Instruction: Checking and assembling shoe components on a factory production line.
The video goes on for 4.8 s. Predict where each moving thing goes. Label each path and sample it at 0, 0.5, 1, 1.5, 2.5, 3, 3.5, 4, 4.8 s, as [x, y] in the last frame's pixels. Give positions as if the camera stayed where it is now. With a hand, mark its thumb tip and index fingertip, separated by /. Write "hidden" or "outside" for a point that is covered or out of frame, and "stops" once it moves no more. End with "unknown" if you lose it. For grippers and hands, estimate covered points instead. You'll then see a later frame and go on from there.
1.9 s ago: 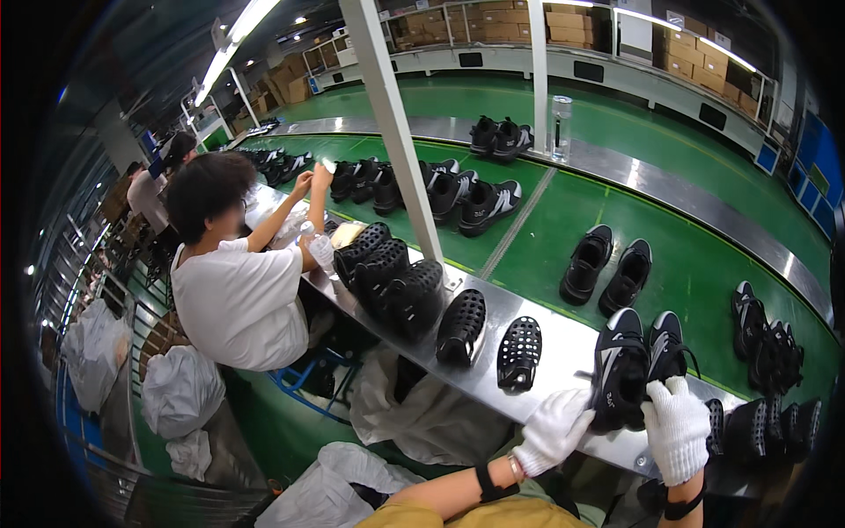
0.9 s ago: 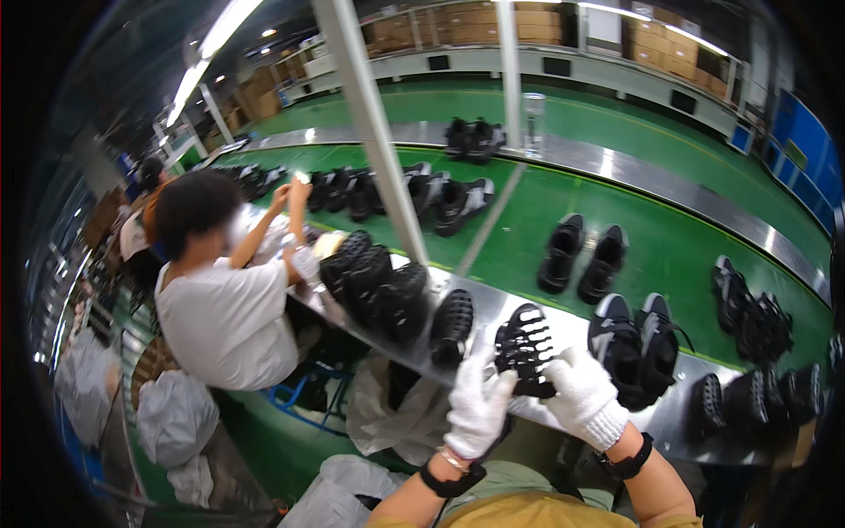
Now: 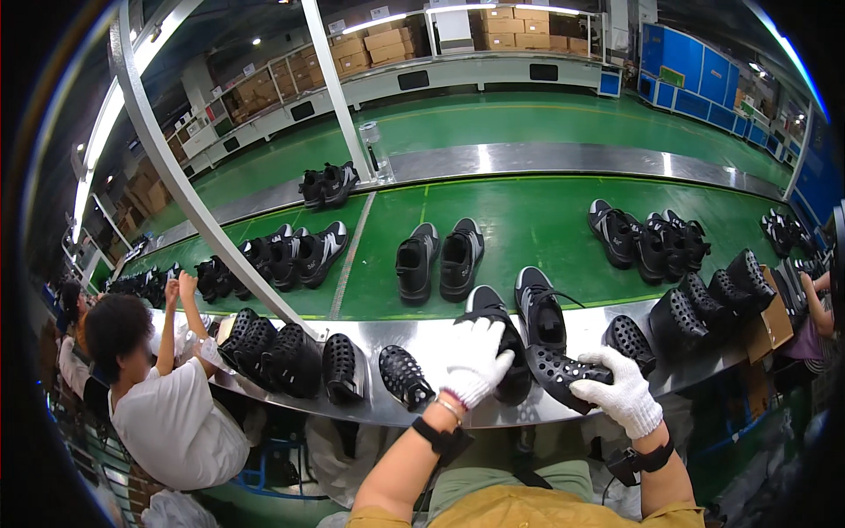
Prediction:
black and grey sneaker: [496, 341] [501, 366] [489, 361] [492, 372] [476, 344] stops
black and grey sneaker: [540, 312] [540, 312] [540, 312] [540, 312] [540, 312] [540, 312] [546, 338] [558, 333] [534, 342]
black perforated shoe insert: [565, 376] [528, 385] hidden hidden hidden hidden hidden hidden hidden
black perforated shoe insert: [631, 341] [631, 341] [631, 341] [631, 341] [631, 341] [631, 341] [629, 345] [519, 381] [609, 380]
left hand: [509, 354]/[496, 331] [523, 362]/[518, 353] [517, 375]/[513, 370] [515, 392]/[511, 364] [484, 427]/[478, 404] [472, 357]/[466, 326] [556, 402]/[560, 370] [512, 359]/[512, 337] [530, 326]/[529, 329]
right hand: [578, 388]/[581, 360] [527, 392]/[543, 366] [512, 377]/[526, 354] [525, 365]/[520, 358] [537, 376]/[530, 364] [563, 403]/[570, 379] [649, 372]/[643, 360] [544, 440]/[550, 394] [621, 401]/[628, 376]

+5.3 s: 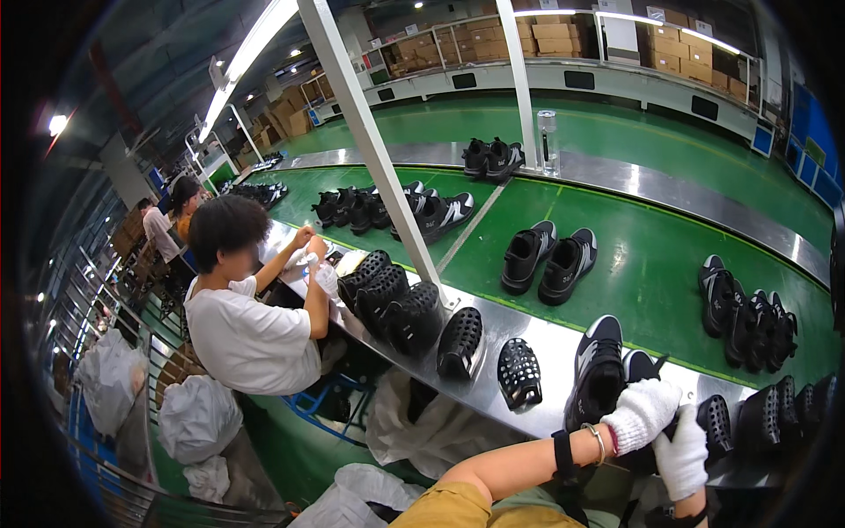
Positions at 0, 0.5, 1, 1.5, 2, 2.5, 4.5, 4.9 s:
black and grey sneaker: [597, 372] [597, 372] [597, 372] [597, 372] [597, 372] [605, 361] [669, 304] [669, 304]
black and grey sneaker: [642, 403] [648, 404] [654, 406] [644, 417] [655, 411] [647, 369] [608, 280] [608, 280]
black and grey sneaker: [716, 294] [716, 294] [716, 294] [716, 294] [716, 294] [716, 294] [643, 381] [639, 375]
black perforated shoe insert: [714, 425] [714, 425] [714, 425] [714, 425] [714, 425] [714, 425] [715, 425] [710, 396]
left hand: [667, 404]/[664, 401] [671, 423]/[668, 419] [634, 429]/[646, 420] [607, 437]/[627, 422] [615, 428]/[624, 404] [580, 392]/[570, 369] [630, 429]/[643, 422] [656, 440]/[659, 361]
right hand: [655, 432]/[677, 409] [659, 420]/[669, 416] [681, 400]/[675, 395] [662, 436]/[659, 431] [627, 488]/[653, 457] [591, 417]/[593, 404] [717, 448]/[717, 436] [703, 450]/[711, 437]

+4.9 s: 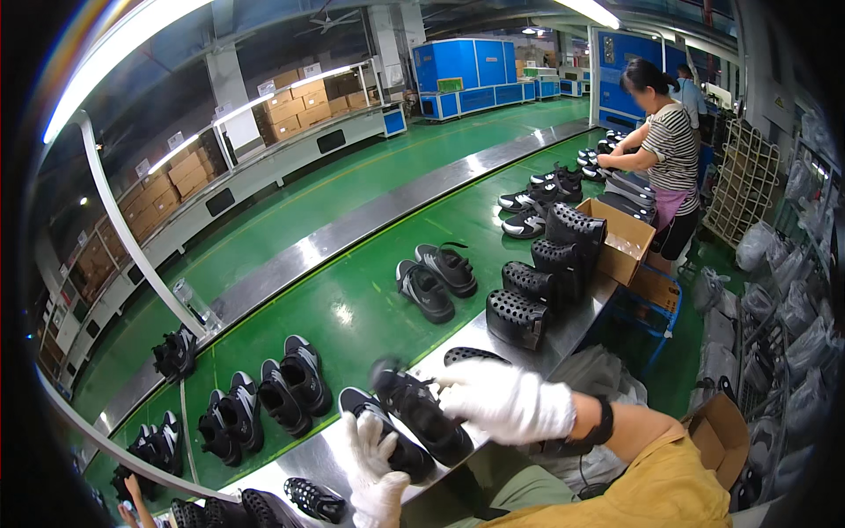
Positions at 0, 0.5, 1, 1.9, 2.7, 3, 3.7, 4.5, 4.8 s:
black and grey sneaker: [433, 425] [433, 425] [418, 410] [427, 411] [433, 426] [431, 427] [422, 409] stops
black perforated shoe insert: [314, 499] [314, 499] [314, 499] [314, 499] [314, 499] [314, 499] [314, 499] [326, 513] [323, 513]
black perforated shoe insert: [409, 393] [422, 419] [469, 416] hidden hidden hidden hidden hidden hidden
left hand: [401, 464]/[351, 414] [409, 434]/[392, 414] [406, 423]/[393, 414] [433, 419]/[428, 414] [421, 450]/[420, 433] [418, 449]/[415, 436] [359, 485]/[342, 473] [307, 513]/[301, 505] [319, 514]/[305, 493]
right hand: [460, 418]/[450, 408] [444, 429]/[437, 404] [485, 426]/[472, 402] [442, 433]/[446, 403] [403, 388]/[406, 394] [455, 427]/[452, 425] [448, 402]/[433, 381] [351, 504]/[333, 495] [361, 522]/[340, 498]

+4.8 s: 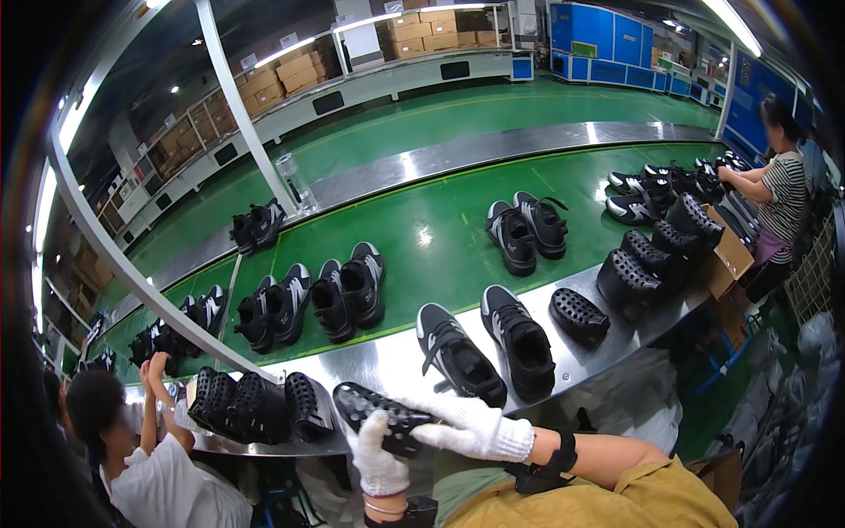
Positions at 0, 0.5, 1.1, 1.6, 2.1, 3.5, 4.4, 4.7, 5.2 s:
black and grey sneaker: [459, 355] [459, 356] [457, 368] [448, 375] [448, 373] [446, 381] [460, 358] [463, 339] [472, 343]
black perforated shoe insert: [380, 417] [544, 381] [483, 383] hidden hidden hidden hidden hidden hidden
left hand: [379, 416]/[368, 390] [476, 376]/[458, 350] [457, 367]/[455, 360] [457, 372]/[458, 359] [461, 385]/[454, 365] [433, 421]/[424, 402] [460, 373]/[434, 353] [494, 362]/[476, 333] [503, 356]/[491, 338]
right hand: [420, 437]/[407, 405] [556, 397]/[559, 364] [471, 382]/[478, 353] [455, 387]/[472, 354] [461, 381]/[459, 357] [476, 375]/[468, 362] [533, 393]/[532, 372] [531, 361]/[539, 332] [529, 345]/[534, 335]

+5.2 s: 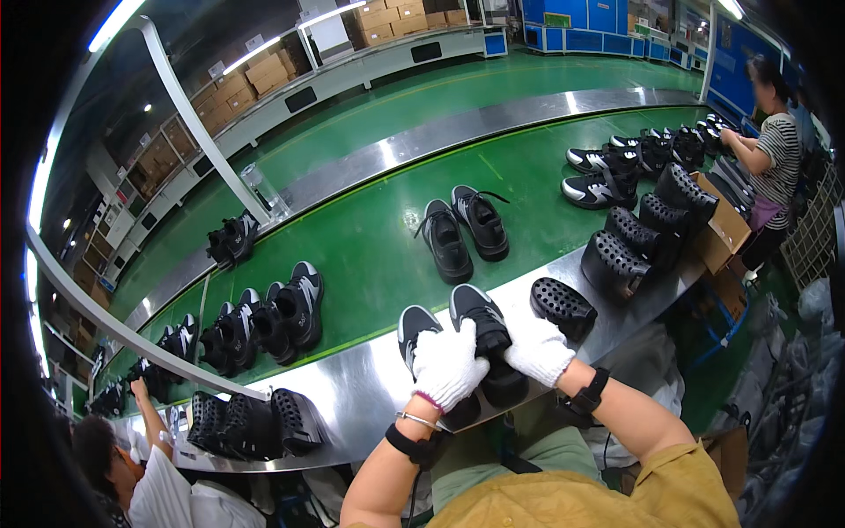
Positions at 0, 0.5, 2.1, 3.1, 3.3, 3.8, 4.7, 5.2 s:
black and grey sneaker: [430, 354] [430, 354] [391, 358] [313, 301] stops
black and grey sneaker: [486, 341] [485, 341] [429, 330] [352, 289] stops
black and grey sneaker: [446, 242] [446, 242] [446, 242] [399, 324] [421, 351] [422, 348] [415, 343] [415, 343]
black and grey sneaker: [481, 222] [481, 222] [481, 222] [439, 293] [468, 331] [476, 340] [472, 329] [470, 339]
black perforated shoe insert: [562, 304] [562, 304] [562, 304] [562, 304] [562, 304] [564, 304] [533, 356] [523, 375]
left hand: [479, 359]/[465, 341] [391, 373]/[370, 360] [377, 411]/[372, 396] [400, 384]/[385, 369] [407, 375]/[396, 364] [449, 393]/[449, 377] [484, 345]/[483, 326] [471, 344]/[462, 332]
right hand: [507, 344]/[513, 331] [503, 411]/[495, 380] [414, 400]/[410, 393] [427, 352]/[435, 332] [501, 381]/[501, 362] [594, 320]/[583, 307] [540, 373]/[552, 346] [533, 388]/[541, 355]

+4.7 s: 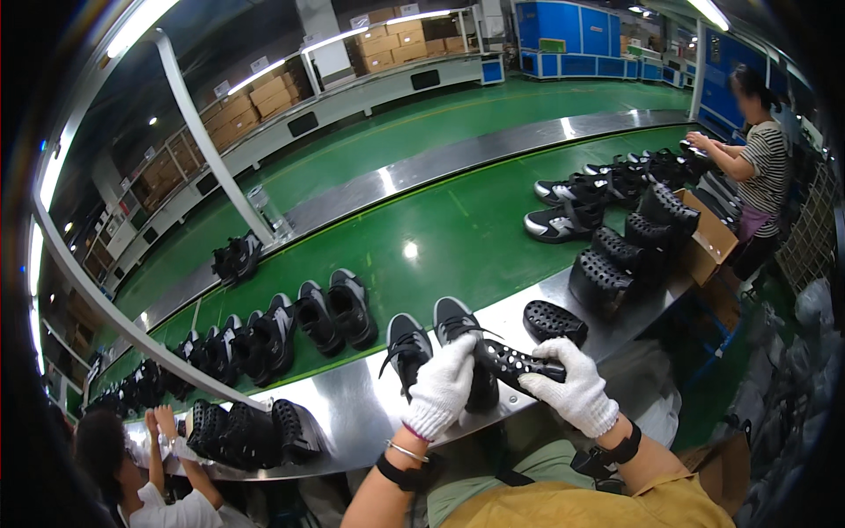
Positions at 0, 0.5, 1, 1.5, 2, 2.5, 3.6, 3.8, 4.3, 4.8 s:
black and grey sneaker: [462, 343] [461, 354] [465, 348] [473, 376] [472, 382] [462, 370] [463, 347] stops
black perforated shoe insert: [518, 364] [509, 382] hidden hidden hidden hidden hidden hidden hidden hidden
short stack of black shoe inserts: [294, 430] [294, 430] [294, 430] [294, 430] [294, 430] [294, 430] [340, 423] [325, 425] [313, 411] [309, 412]
tall stack of black shoe inserts: [251, 437] [251, 437] [251, 437] [251, 437] [251, 437] [251, 437] [251, 437] [251, 437] [255, 435] [279, 466]
left hand: [473, 356]/[472, 339] [462, 358]/[454, 347] [470, 350]/[467, 343] [460, 394]/[462, 377] [453, 399]/[458, 385] [463, 387]/[464, 374] [360, 453]/[310, 434] [344, 449]/[302, 434] [285, 446]/[247, 462] [311, 476]/[275, 487]
right hand: [524, 380]/[535, 356] [517, 393]/[525, 364] [483, 376]/[487, 345] [488, 365]/[489, 354] [487, 373]/[487, 368] [484, 437]/[484, 404] [360, 438]/[348, 425] [337, 444]/[330, 426] [325, 436]/[314, 411] [323, 434]/[303, 413]

